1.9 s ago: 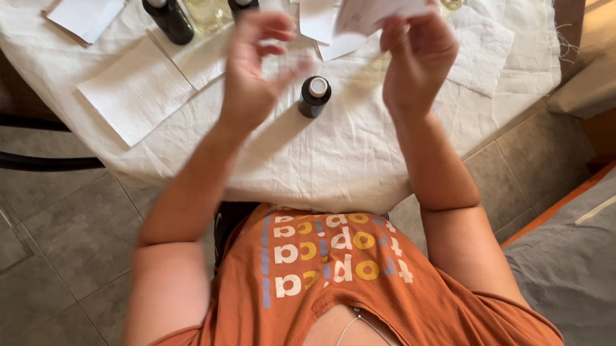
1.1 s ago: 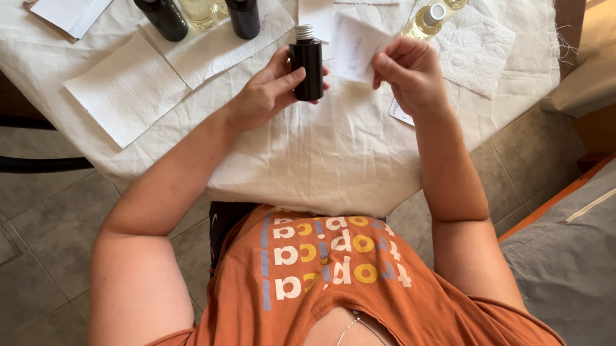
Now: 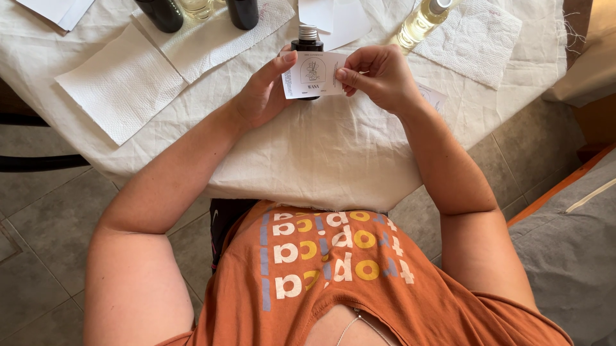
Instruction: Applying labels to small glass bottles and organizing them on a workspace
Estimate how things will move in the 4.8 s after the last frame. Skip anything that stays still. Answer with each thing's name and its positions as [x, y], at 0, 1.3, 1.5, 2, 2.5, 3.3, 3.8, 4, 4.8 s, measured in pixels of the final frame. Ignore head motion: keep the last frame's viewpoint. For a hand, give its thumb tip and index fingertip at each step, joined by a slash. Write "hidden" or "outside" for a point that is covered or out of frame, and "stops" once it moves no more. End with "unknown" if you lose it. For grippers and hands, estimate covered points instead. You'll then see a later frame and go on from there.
dark glass bottle with silver cap: [307, 63] [308, 59] [306, 60] [303, 59] [302, 59] [310, 78] [313, 78] [321, 66] [318, 66]
white printed label: [315, 74] [318, 73] [313, 74] [305, 71] [304, 66] [310, 90] [311, 91] [318, 79] [317, 79]
left hand: [298, 54]/[330, 51] [296, 52]/[331, 43] [282, 45]/[324, 42] [260, 33]/[322, 32] [250, 30]/[329, 33] [315, 72]/outside [322, 73]/outside [330, 100]/[290, 6] [320, 90]/[314, 46]
right hand: [337, 75]/[342, 77] [314, 70]/[350, 73] [313, 75]/[350, 26] [301, 92]/[356, 4] [299, 109]/[345, 13] [305, 114]/[327, 54] [305, 109]/[330, 60] [312, 103]/[340, 50] [331, 135]/[346, 23]

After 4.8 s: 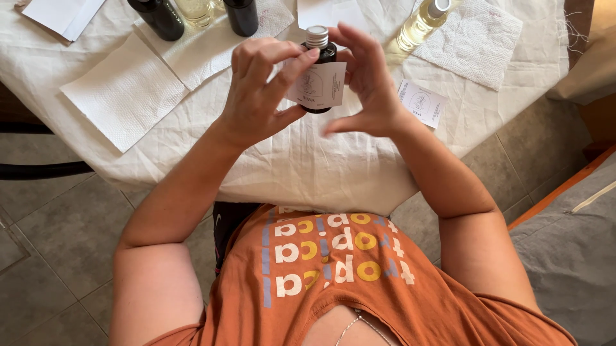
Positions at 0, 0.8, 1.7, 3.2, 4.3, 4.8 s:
dark glass bottle with silver cap: [316, 71] [325, 82] [324, 84] [325, 70] [341, 82] [329, 80]
white printed label: [316, 84] [327, 91] [326, 96] [323, 81] [334, 92] [324, 84]
left hand: [318, 94]/[312, 51] [337, 123]/[340, 82] [334, 115]/[331, 80] [319, 105]/[343, 107] [335, 118]/[328, 40] [324, 126]/[321, 47]
right hand: [330, 138]/[343, 28] [346, 74]/[321, 68] [346, 77]/[318, 69] [348, 65]/[323, 62] [364, 79]/[332, 57] [339, 140]/[342, 52]

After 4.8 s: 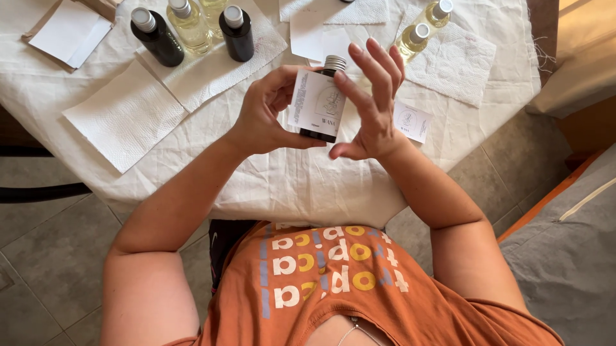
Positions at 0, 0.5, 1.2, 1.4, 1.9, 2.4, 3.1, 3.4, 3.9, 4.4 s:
dark glass bottle with silver cap: [324, 102] [322, 115] [318, 111] [318, 109] [320, 107] [317, 114] [302, 87] [317, 88] [305, 77] [302, 80]
white printed label: [320, 106] [319, 121] [317, 118] [317, 115] [320, 114] [318, 119] [302, 95] [317, 96] [303, 87] [306, 105]
left hand: [321, 144]/[317, 73] [313, 157]/[316, 84] [315, 151]/[315, 79] [315, 143]/[312, 79] [315, 139]/[313, 80] [312, 154]/[294, 49] [314, 130]/[266, 32] [322, 124]/[282, 41] [335, 79]/[320, 58] [339, 69]/[329, 68]
right hand: [335, 157]/[336, 77] [321, 164]/[325, 105] [310, 153]/[299, 132] [309, 149]/[297, 118] [307, 148]/[287, 129] [309, 157]/[299, 98] [319, 139]/[322, 100] [343, 95]/[299, 94] [316, 115]/[319, 75] [323, 116]/[330, 93]

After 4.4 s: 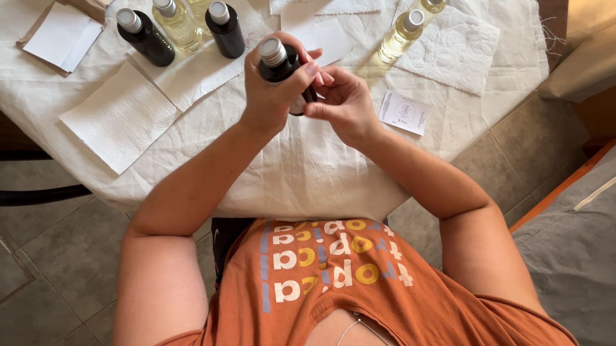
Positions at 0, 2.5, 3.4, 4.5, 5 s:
dark glass bottle with silver cap: [285, 75] outside stops
white printed label: [294, 100] outside stops
clear bottle of yellow oil: [400, 37] [400, 37] [311, 95] [301, 102] [278, 92]
white printed label with backing: [404, 112] [404, 112] [404, 112] [401, 113] [368, 77]
left hand: [317, 63]/[307, 63] [320, 75]/[323, 78] [328, 127]/[324, 117] [298, 125]/[308, 94] [294, 65]/[286, 39]
right hand: [308, 111]/[316, 87] [381, 8]/outside [299, 78]/[332, 60] [402, 122]/[421, 96] [387, 68]/[401, 65]

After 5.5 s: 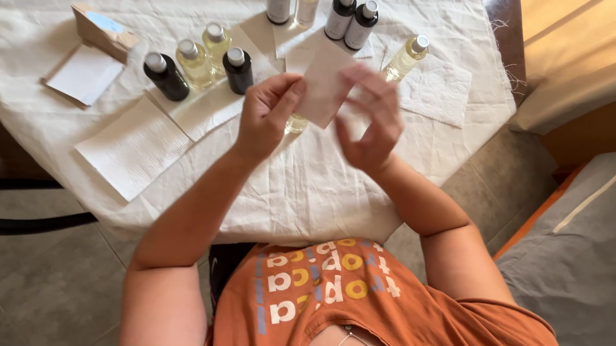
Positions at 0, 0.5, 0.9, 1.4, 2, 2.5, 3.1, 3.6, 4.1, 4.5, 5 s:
white printed label with backing: [324, 84] [320, 94] [320, 87] [322, 85] [327, 76] [325, 79] [325, 108] [326, 111] [331, 99] [330, 99] [327, 110]
left hand: [300, 83]/[315, 88] [299, 78]/[293, 114] [280, 69]/[303, 84] [305, 88]/[304, 83] [285, 68]/[294, 71] [303, 80]/[302, 74] [322, 100]/[324, 98] [324, 103]/[324, 101] stops
right hand: [328, 111]/[339, 94] [339, 90]/[340, 88] [348, 76]/[346, 89] [345, 81]/[342, 75] [351, 76]/[351, 70] [340, 83]/[355, 63] [326, 98]/[330, 91] [331, 98]/[333, 102] [342, 97]/[334, 104] [334, 96]/[333, 96] [333, 99]/[334, 104]

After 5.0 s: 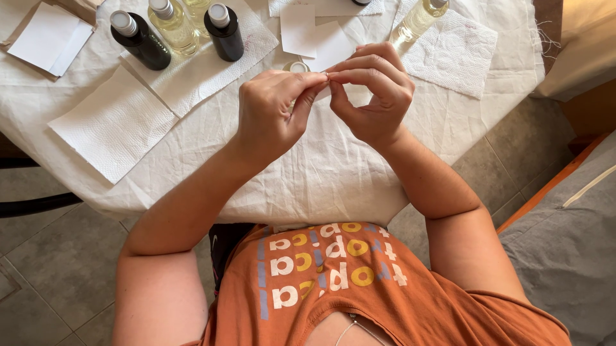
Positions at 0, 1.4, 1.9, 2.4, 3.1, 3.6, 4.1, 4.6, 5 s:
white printed label with backing: [322, 88] [325, 118] [327, 79] [331, 100] [319, 100] [332, 85] [348, 84] stops
left hand: [322, 83]/[325, 79] [309, 80]/[314, 87] [283, 69]/[278, 90] [330, 88]/[327, 67] [327, 89]/[327, 79] [328, 93]/[327, 85] [330, 104]/[336, 91] stops
right hand: [331, 73]/[331, 80] [342, 78]/[334, 81] [361, 67]/[364, 57] [338, 86]/[341, 83] [336, 95]/[340, 90] [333, 85]/[344, 82] [343, 102]/[343, 100] stops

